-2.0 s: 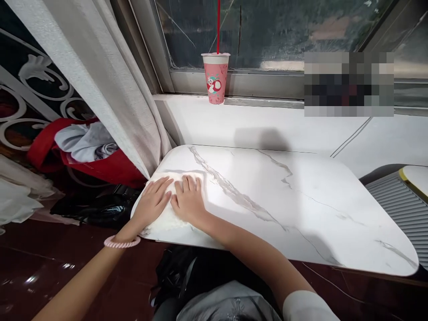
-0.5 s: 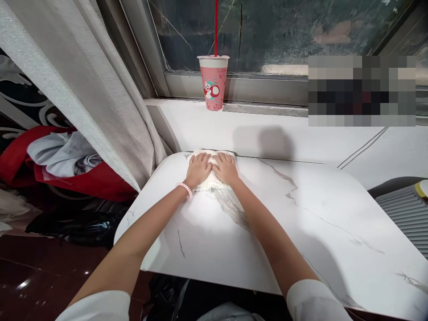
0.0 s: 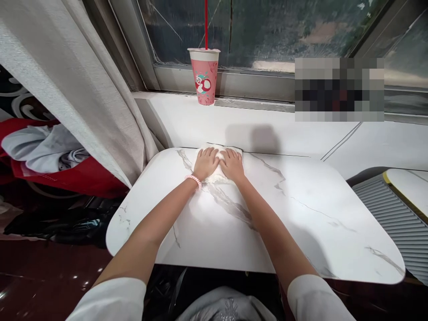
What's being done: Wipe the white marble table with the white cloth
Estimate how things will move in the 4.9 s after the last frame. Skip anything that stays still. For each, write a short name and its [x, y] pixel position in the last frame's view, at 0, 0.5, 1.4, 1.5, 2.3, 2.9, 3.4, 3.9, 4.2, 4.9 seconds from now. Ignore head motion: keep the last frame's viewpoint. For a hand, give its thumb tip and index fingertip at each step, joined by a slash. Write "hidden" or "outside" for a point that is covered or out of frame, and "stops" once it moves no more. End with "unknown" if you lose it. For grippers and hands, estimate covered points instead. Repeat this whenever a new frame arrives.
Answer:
white cloth: [219, 164] [221, 229] [242, 181] [241, 172] [258, 185] [279, 243] [275, 202] [278, 171] [287, 174] [331, 244]
left hand: [217, 157]/[218, 151] [219, 216]/[221, 200] [242, 173]/[244, 166] [240, 164]/[242, 157] [259, 178]/[257, 168] [283, 241]/[278, 216] [277, 197]/[276, 183] [278, 167]/[277, 157] [290, 171]/[287, 161] [337, 247]/[326, 218]
right hand: [222, 159]/[220, 153] [225, 219]/[223, 201] [246, 175]/[243, 167] [245, 167]/[241, 160] [262, 179]/[258, 169] [284, 232]/[275, 211] [282, 191]/[275, 182] [281, 163]/[277, 156] [292, 166]/[287, 159] [333, 233]/[322, 214]

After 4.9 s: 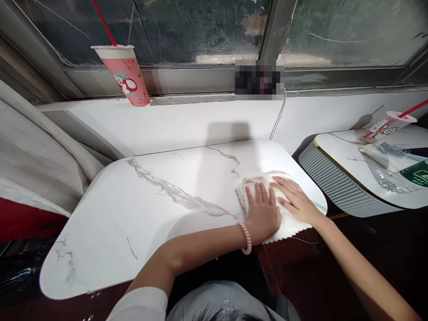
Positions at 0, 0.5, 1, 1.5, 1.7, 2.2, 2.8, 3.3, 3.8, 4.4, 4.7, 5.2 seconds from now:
white cloth: [277, 207] [289, 190] [266, 157] [263, 152] [262, 152] [271, 162] [291, 201] [265, 205] [245, 179] [233, 155] [231, 157] [230, 182]
left hand: [280, 208]/[272, 187] [294, 187]/[286, 171] [267, 154]/[264, 145] [264, 147]/[261, 140] [264, 147]/[262, 140] [272, 160]/[268, 150] [291, 193]/[284, 186] [272, 198]/[264, 180] [249, 171]/[244, 159] [233, 146]/[232, 140] [230, 149]/[228, 142] [230, 173]/[226, 161]
right hand: [277, 198]/[268, 185] [291, 180]/[284, 170] [267, 149]/[263, 144] [265, 143]/[261, 138] [265, 144]/[262, 139] [274, 156]/[269, 149] [291, 187]/[282, 182] [270, 189]/[262, 182] [252, 167]/[245, 162] [235, 144]/[231, 142] [233, 146]/[229, 144] [232, 167]/[227, 164]

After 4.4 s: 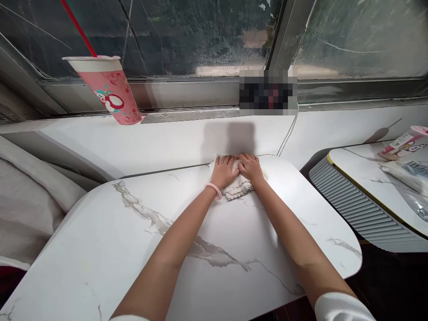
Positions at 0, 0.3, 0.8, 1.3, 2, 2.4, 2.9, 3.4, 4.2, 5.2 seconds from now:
white cloth: [237, 176] [235, 178] [237, 212] [236, 280] [199, 225] [192, 191] [184, 182] [169, 202] [115, 317] [132, 197]
left hand: [238, 166]/[236, 158] [234, 169]/[232, 160] [236, 202]/[231, 185] [239, 271]/[234, 237] [192, 213]/[199, 198] [185, 179]/[191, 171] [176, 172]/[182, 164] [163, 191]/[169, 180] [114, 289]/[130, 255] [129, 184]/[137, 174]
right hand: [240, 163]/[235, 160] [238, 165]/[232, 162] [239, 194]/[232, 189] [241, 254]/[232, 236] [208, 207]/[201, 198] [197, 177]/[192, 172] [188, 171]/[184, 165] [172, 191]/[169, 182] [125, 295]/[124, 266] [133, 188]/[134, 177]

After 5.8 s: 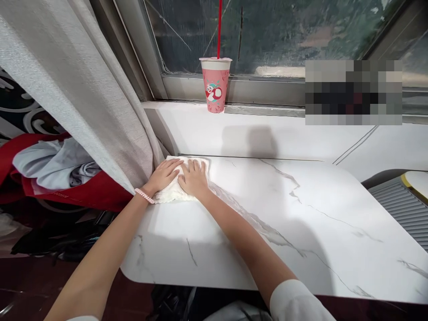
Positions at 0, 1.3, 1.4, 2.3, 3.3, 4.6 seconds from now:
white cloth: [179, 180] [177, 204] [179, 195] [199, 169] [224, 256] [250, 172]
left hand: [178, 170]/[183, 162] [176, 190]/[182, 180] [178, 181]/[184, 173] [197, 157]/[201, 152] [220, 235]/[220, 215] [250, 160]/[249, 154]
right hand: [180, 175]/[183, 164] [178, 196]/[179, 183] [181, 187]/[182, 175] [202, 161]/[200, 155] [229, 248]/[222, 224] [255, 163]/[250, 155]

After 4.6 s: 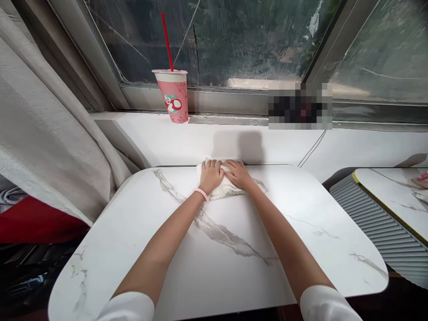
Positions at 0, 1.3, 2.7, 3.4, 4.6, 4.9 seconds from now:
white cloth: [223, 180] [270, 262] [274, 184] [302, 243] [314, 208] [303, 191]
left hand: [221, 168]/[221, 162] [277, 252]/[272, 226] [277, 176]/[273, 169] [306, 233]/[294, 212] [316, 200]/[311, 189] [303, 181]/[299, 173]
right hand: [226, 171]/[221, 163] [280, 242]/[268, 229] [279, 175]/[272, 170] [303, 227]/[294, 216] [315, 196]/[308, 189] [303, 178]/[297, 173]

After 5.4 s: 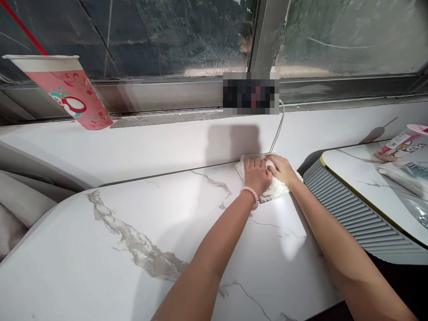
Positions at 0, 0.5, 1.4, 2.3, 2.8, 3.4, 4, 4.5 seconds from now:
white cloth: [269, 178] [272, 187] [297, 266] [248, 203] [231, 182] [222, 191] [225, 297] [203, 307]
left hand: [267, 169]/[263, 163] [272, 180]/[266, 168] [296, 258]/[285, 227] [247, 194]/[246, 181] [230, 173]/[231, 166] [221, 183]/[222, 173] [226, 279]/[227, 245] [203, 284]/[207, 251]
right hand: [269, 167]/[263, 162] [274, 177]/[269, 170] [297, 244]/[291, 235] [251, 188]/[247, 183] [235, 170]/[232, 166] [227, 181]/[224, 175] [232, 273]/[224, 255] [207, 280]/[202, 261]

